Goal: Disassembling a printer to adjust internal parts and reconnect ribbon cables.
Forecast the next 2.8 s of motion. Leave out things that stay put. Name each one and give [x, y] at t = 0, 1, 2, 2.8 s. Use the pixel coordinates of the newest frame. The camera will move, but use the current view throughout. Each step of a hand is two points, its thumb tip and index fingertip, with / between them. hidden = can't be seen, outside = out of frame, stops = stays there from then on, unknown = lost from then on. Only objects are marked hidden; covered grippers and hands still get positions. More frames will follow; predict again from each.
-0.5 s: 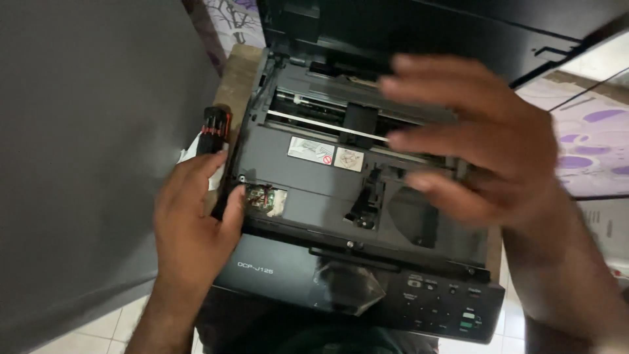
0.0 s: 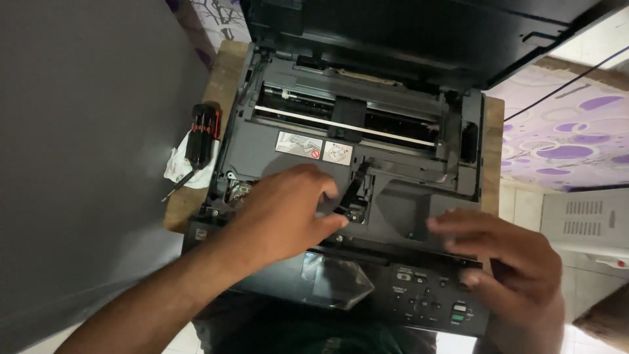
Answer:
small black plastic printer part: [353, 189] [353, 153] [360, 140] [357, 148]
left hand: [335, 222]/[328, 201] [324, 180]/[329, 179] [332, 175]/[337, 150] [328, 165]/[328, 156]
right hand: [459, 280]/[449, 252] [343, 188]/[339, 166] [344, 170]/[347, 155] [339, 175]/[341, 158]

